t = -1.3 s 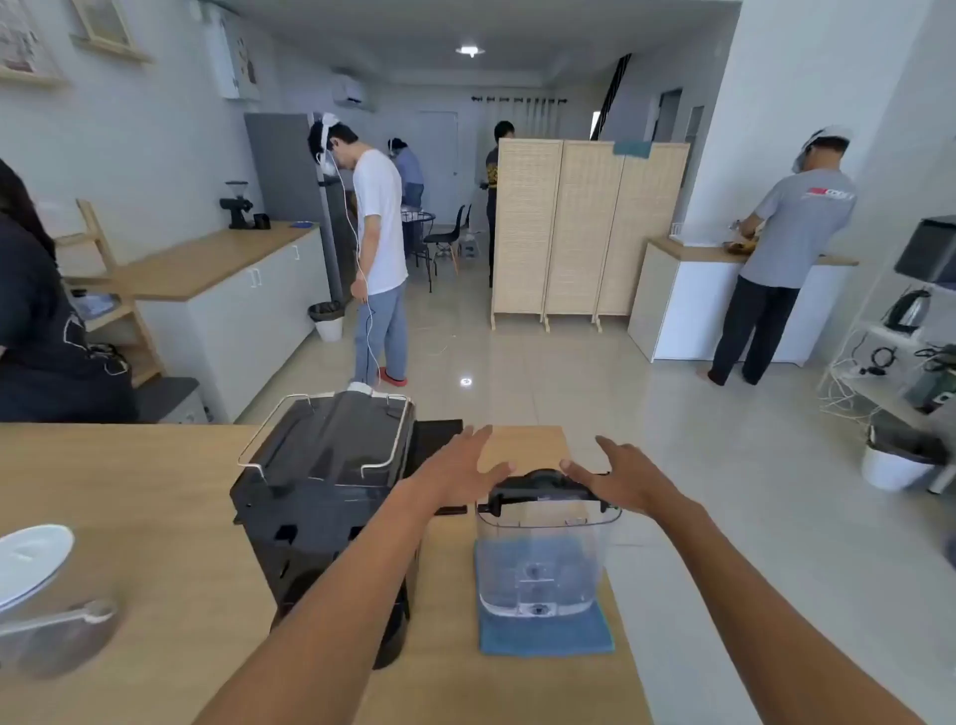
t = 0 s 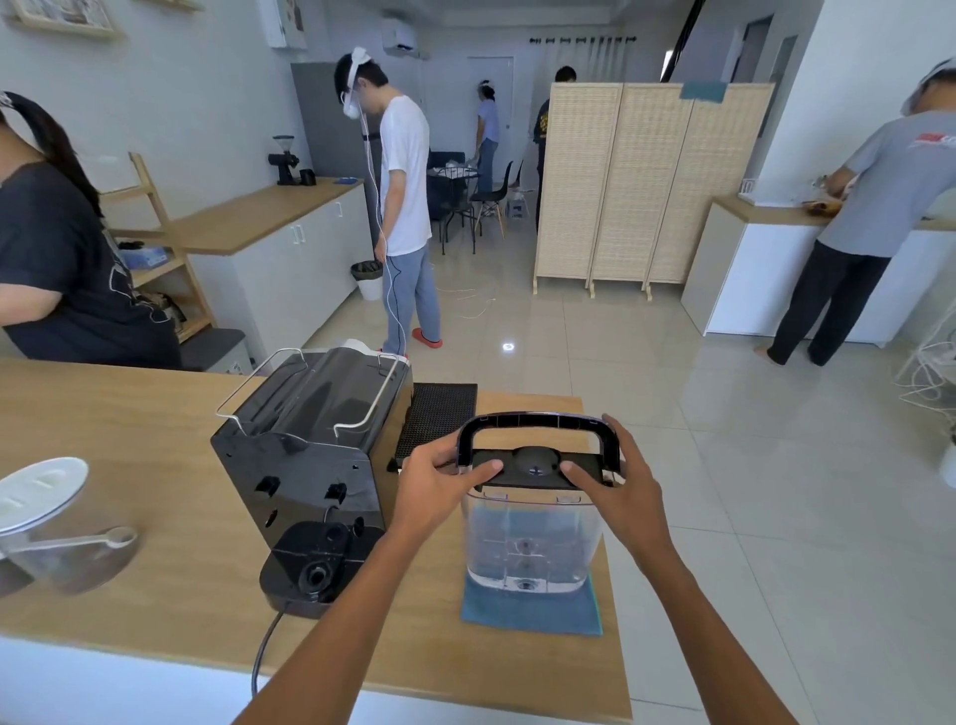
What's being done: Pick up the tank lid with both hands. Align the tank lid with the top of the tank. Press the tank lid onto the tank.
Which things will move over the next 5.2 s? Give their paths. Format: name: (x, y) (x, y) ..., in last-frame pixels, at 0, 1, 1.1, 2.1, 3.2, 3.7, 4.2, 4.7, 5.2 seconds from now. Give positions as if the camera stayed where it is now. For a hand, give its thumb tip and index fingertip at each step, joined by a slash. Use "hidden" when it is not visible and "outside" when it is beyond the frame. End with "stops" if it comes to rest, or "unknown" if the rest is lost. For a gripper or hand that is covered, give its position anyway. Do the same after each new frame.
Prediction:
black tank lid: (538, 462) (536, 474) (537, 475) (522, 456) (268, 441) (262, 439) (261, 434) (267, 455) (271, 473)
clear plastic water tank: (532, 538) (532, 538) (532, 538) (518, 534) (276, 524) (269, 520) (268, 516) (278, 533) (279, 547)
left hand: (494, 468)/(483, 436) (522, 474)/(491, 423) (522, 475)/(491, 424) (498, 498)/(460, 420) (228, 481)/(212, 401) (220, 478)/(205, 399) (217, 472)/(203, 395) (229, 491)/(213, 419) (236, 506)/(215, 435)
right hand: (566, 465)/(601, 419) (568, 470)/(589, 429) (569, 472)/(590, 429) (548, 504)/(587, 423) (271, 482)/(351, 406) (273, 478)/(330, 406) (273, 471)/(333, 404) (276, 489)/(335, 421) (274, 508)/(350, 440)

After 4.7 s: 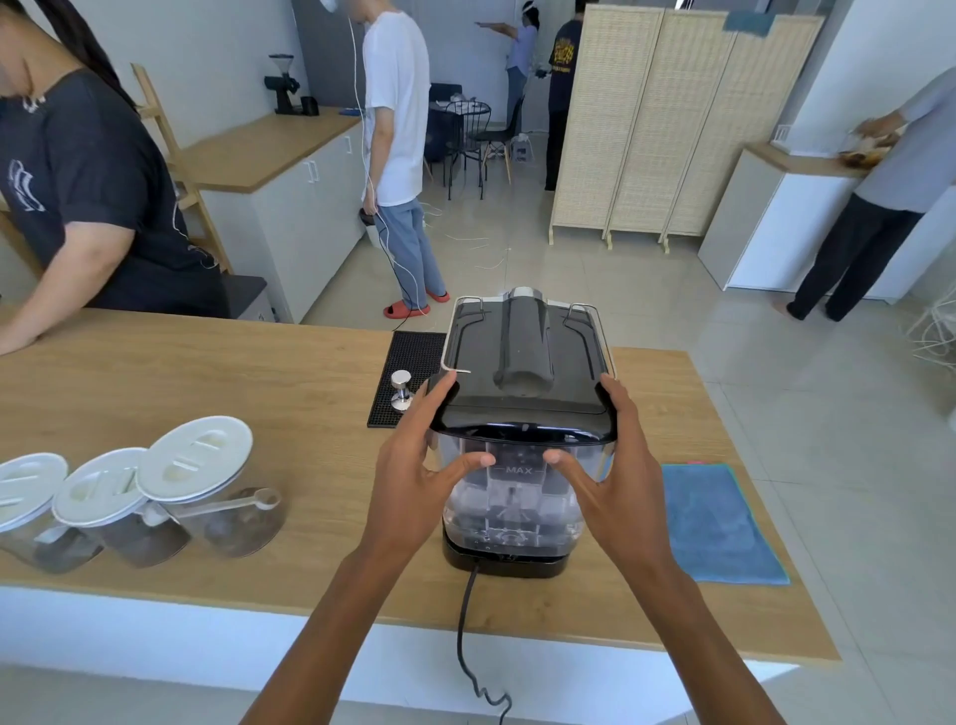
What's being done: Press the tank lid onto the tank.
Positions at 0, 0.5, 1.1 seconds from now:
left hand: (491, 453)/(451, 374) (500, 469)/(457, 392) (498, 474)/(456, 398)
right hand: (547, 450)/(603, 377) (549, 471)/(604, 397) (550, 472)/(607, 400)

